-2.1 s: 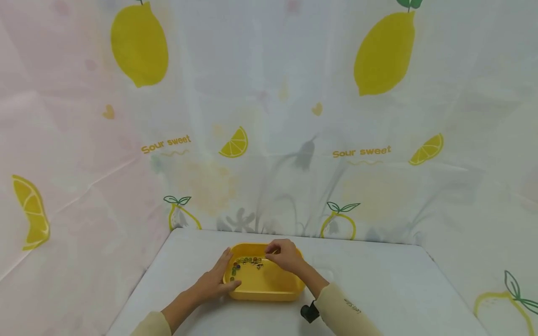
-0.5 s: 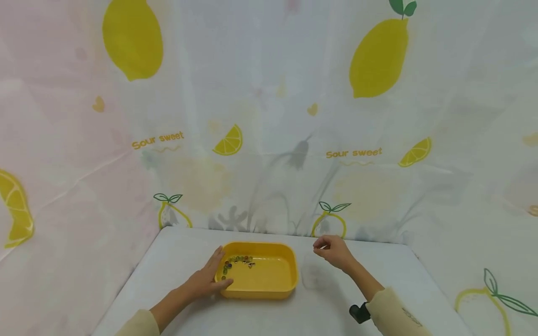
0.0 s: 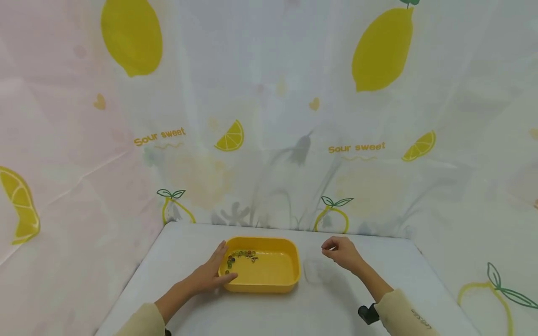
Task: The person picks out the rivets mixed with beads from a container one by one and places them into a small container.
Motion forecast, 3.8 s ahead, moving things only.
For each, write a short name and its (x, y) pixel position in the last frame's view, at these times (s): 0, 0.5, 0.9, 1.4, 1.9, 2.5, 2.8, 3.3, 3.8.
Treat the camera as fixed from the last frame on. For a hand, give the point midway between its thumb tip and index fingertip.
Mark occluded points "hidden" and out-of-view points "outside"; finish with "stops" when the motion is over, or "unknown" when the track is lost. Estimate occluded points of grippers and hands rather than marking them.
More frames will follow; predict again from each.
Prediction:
small metal rivet: (322, 252) (322, 256) (322, 257) (322, 257) (322, 261) (322, 260) (323, 259) (318, 277) (318, 277)

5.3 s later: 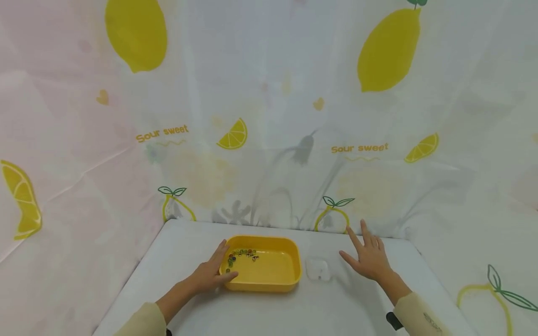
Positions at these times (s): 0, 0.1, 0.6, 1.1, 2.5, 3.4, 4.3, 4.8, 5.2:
right hand: (340, 243) (339, 242) (316, 239) (291, 239) (252, 252) (253, 257) (252, 261) stops

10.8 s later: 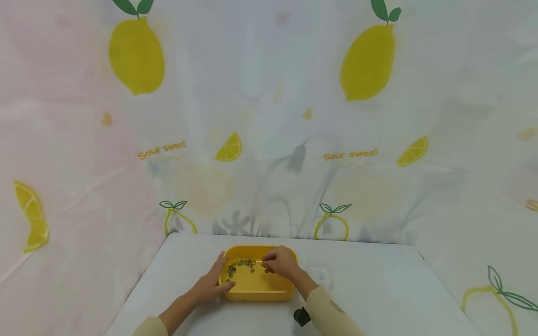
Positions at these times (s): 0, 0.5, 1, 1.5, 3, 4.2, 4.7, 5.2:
small metal rivet: (262, 262) (274, 261) (276, 256) (288, 253) (320, 257) stops
right hand: (257, 264) (271, 260) (271, 255) (284, 253) (317, 256) stops

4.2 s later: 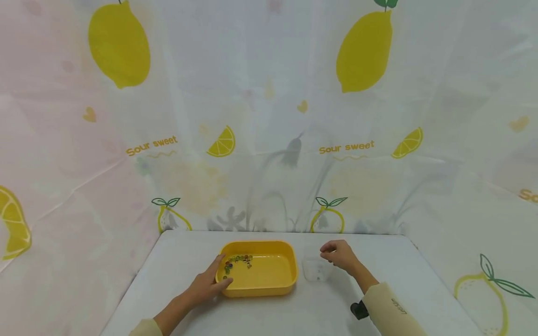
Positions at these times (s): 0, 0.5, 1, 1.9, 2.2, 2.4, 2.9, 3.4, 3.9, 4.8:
small metal rivet: (320, 256) (320, 255) (319, 255) (309, 270) stops
right hand: (317, 253) (317, 254) (317, 252) (331, 244) (323, 241) (314, 239) (292, 241) (276, 253) (268, 254) (250, 259)

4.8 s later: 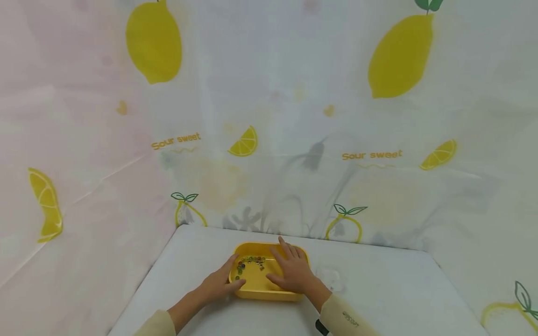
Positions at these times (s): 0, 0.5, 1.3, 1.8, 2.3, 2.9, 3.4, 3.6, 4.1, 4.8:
right hand: (264, 262) (254, 258) (256, 269) (257, 270) (258, 270) (259, 271) (259, 271) (260, 270) stops

